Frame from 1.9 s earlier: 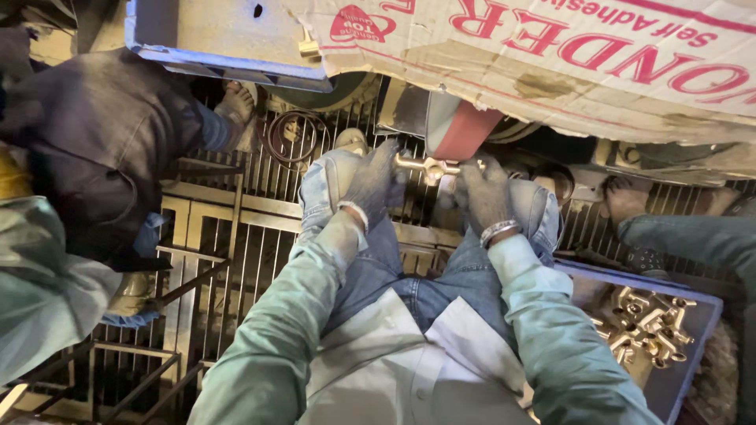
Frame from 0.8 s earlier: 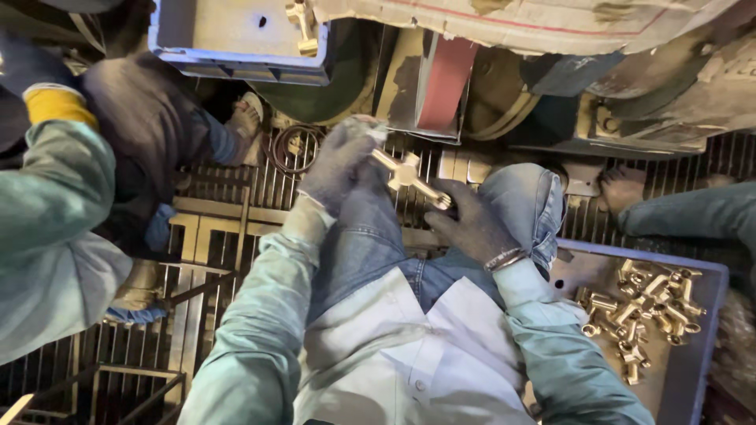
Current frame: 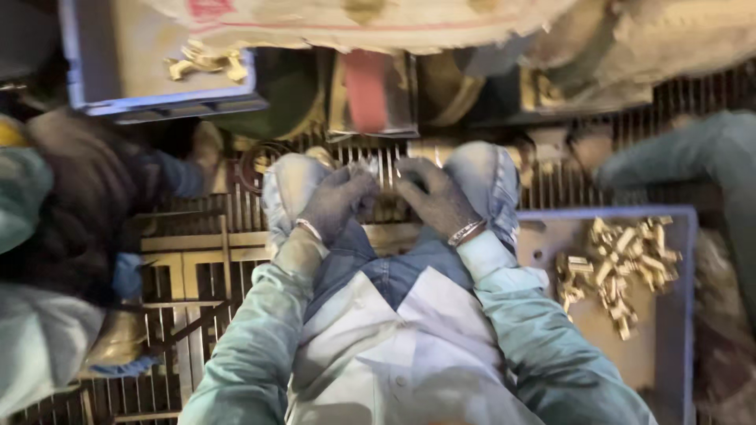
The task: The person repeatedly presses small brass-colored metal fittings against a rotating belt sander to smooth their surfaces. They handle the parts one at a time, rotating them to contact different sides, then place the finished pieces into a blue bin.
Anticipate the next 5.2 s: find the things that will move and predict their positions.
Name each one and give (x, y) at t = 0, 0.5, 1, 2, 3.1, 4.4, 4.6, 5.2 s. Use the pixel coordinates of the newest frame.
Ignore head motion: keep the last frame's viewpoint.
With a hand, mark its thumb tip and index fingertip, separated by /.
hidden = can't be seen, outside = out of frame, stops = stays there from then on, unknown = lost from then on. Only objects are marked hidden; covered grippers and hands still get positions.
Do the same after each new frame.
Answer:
brass cross-shaped fitting: hidden hidden (604, 273) (394, 171) (404, 148) (357, 149) (353, 146) (384, 150)
small grey rag: (367, 168) (368, 167) (368, 168) (343, 156) hidden (318, 153) hidden hidden
left hand: (365, 173)/(370, 179) (366, 174)/(370, 179) (365, 172)/(369, 177) (346, 155)/(352, 167) (366, 130)/(385, 131) (338, 160)/(331, 153) (349, 147)/(329, 140) (331, 131)/(356, 147)
right hand: (400, 184)/(400, 167) (564, 272)/(601, 267) (575, 275)/(618, 275) (441, 164)/(427, 160) (404, 149)/(415, 137) (384, 131)/(368, 133) (373, 128)/(358, 131) (421, 141)/(412, 140)

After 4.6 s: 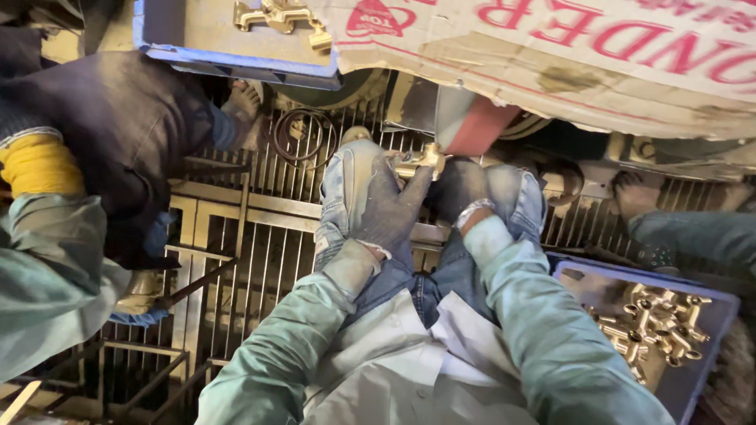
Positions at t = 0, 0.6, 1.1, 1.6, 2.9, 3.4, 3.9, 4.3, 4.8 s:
brass cross-shaped fitting: (426, 161) (463, 177) (463, 165) (487, 158) (434, 167) (431, 155) (427, 144) (431, 153) (485, 237)
small grey rag: hidden hidden hidden hidden (380, 155) (382, 140) (396, 158) (407, 174) (422, 195)
left hand: (430, 168)/(407, 151) (413, 143)/(432, 164) (417, 136)/(426, 140) (413, 126)/(428, 143) (391, 161)/(393, 169) (395, 146)/(396, 144) (392, 116)/(399, 141) (392, 133)/(396, 138) (416, 195)/(429, 190)
right hand: (449, 144)/(431, 141) (506, 179)/(494, 174) (506, 162)/(495, 163) (506, 139)/(487, 146) (491, 157)/(467, 168) (476, 141)/(456, 153) (469, 135)/(457, 140) (485, 142)/(468, 156) (451, 263)/(444, 250)

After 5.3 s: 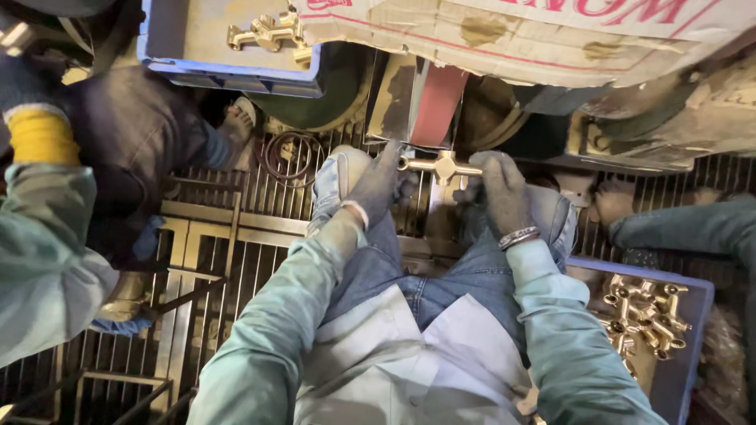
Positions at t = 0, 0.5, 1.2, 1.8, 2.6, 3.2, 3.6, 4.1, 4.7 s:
brass cross-shaped fitting: (444, 168) (436, 163) (439, 163) (440, 172) (405, 156) (399, 153) (401, 151) (458, 204) (442, 153)
small grey rag: (404, 153) hidden hidden (379, 147) (360, 143) (370, 155) (377, 163) (387, 174) (408, 155)
left hand: (400, 136)/(416, 154) (397, 130)/(411, 143) (391, 134)/(405, 159) (391, 177)/(387, 145) (369, 149)/(367, 147) (368, 131)/(369, 145) (366, 133)/(369, 141) (389, 185)/(397, 174) (429, 162)/(428, 165)
right hand: (491, 158)/(476, 160) (477, 159)/(469, 157) (469, 137)/(464, 140) (485, 173)/(474, 165) (442, 135)/(425, 149) (443, 152)/(432, 158) (445, 144)/(433, 157) (442, 225)/(460, 187) (437, 174)/(447, 148)

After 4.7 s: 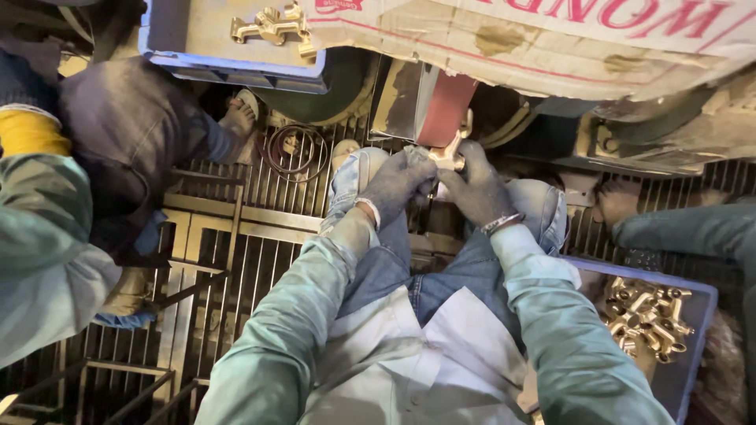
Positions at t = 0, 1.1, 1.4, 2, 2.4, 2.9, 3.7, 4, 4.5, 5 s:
brass cross-shaped fitting: (449, 153) (462, 187) (453, 216) (435, 168) (432, 173) (427, 170) (417, 178) (305, 93) (251, 29) (251, 29)
brass cross-shaped fitting: hidden hidden hidden hidden hidden hidden hidden hidden (629, 329) (464, 250)
small grey rag: (415, 155) (424, 174) (427, 180) hidden hidden hidden (389, 159) (368, 145) (330, 120) hidden
left hand: (436, 163)/(435, 165) (431, 188)/(435, 176) (414, 171)/(423, 178) (395, 128)/(405, 146) (393, 130)/(402, 146) (385, 136)/(395, 151) (382, 165)/(391, 161) (263, 89)/(274, 100) (320, 115)/(336, 120) (440, 210)/(437, 213)
right hand: (443, 175)/(454, 148) (477, 170)/(447, 185) (490, 204)/(461, 204) (461, 161)/(458, 163) (456, 164)/(453, 158) (452, 155)/(451, 158) (487, 221)/(505, 191) (607, 296)/(667, 313) (650, 296)/(631, 296) (476, 267)/(472, 215)

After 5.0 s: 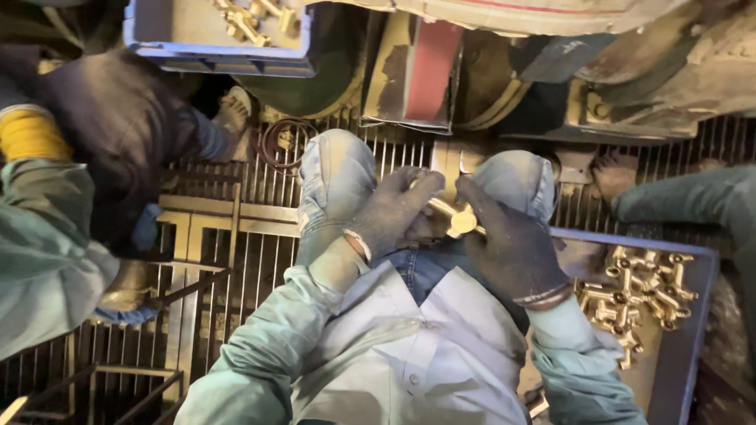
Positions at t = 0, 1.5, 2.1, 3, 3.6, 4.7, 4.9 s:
brass cross-shaped fitting: (461, 220) (436, 135) (405, 140) (397, 131) (434, 140) (436, 136) (437, 134)
left hand: (435, 180)/(433, 185) (421, 96)/(447, 94) (362, 135)/(368, 141) (399, 130)/(379, 123) (391, 106)/(408, 119) (382, 104)/(401, 130) (392, 108)/(401, 116)
right hand: (474, 236)/(467, 184) (430, 130)/(439, 125) (454, 134)/(442, 134) (399, 121)/(386, 124) (476, 143)/(468, 138) (468, 115)/(460, 121) (476, 116)/(465, 120)

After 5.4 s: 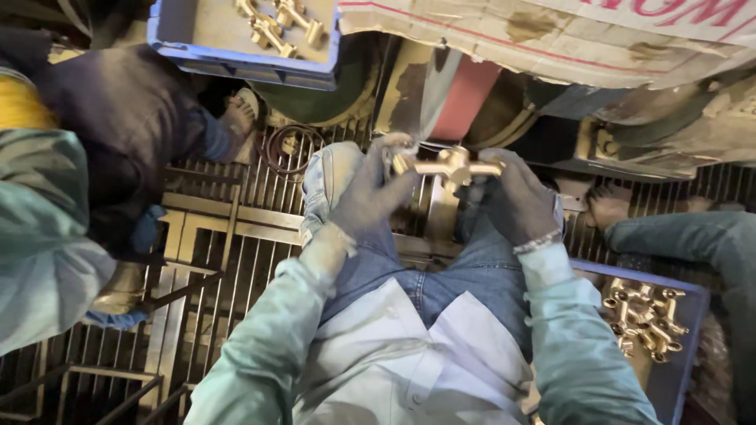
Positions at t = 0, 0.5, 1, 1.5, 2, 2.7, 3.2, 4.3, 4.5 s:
brass cross-shaped fitting: (454, 169) (421, 152) (414, 148) (412, 144) (441, 174) (459, 168) (451, 160) (462, 154) (478, 180)
small grey rag: (396, 145) (376, 139) hidden hidden hidden hidden hidden (402, 134) (416, 158)
left hand: (414, 176)/(409, 139) (388, 146)/(386, 140) (382, 132)/(384, 135) (381, 119)/(384, 135) (396, 191)/(404, 171) (411, 133)/(430, 152) (413, 126)/(427, 141) (421, 136)/(416, 133) (439, 197)/(423, 154)
right hand: (482, 178)/(486, 159) (459, 132)/(439, 138) (447, 155)/(438, 143) (451, 139)/(441, 146) (473, 186)/(480, 163) (504, 164)/(487, 164) (486, 157)/(481, 160) (509, 146)/(488, 146) (551, 175)/(517, 163)

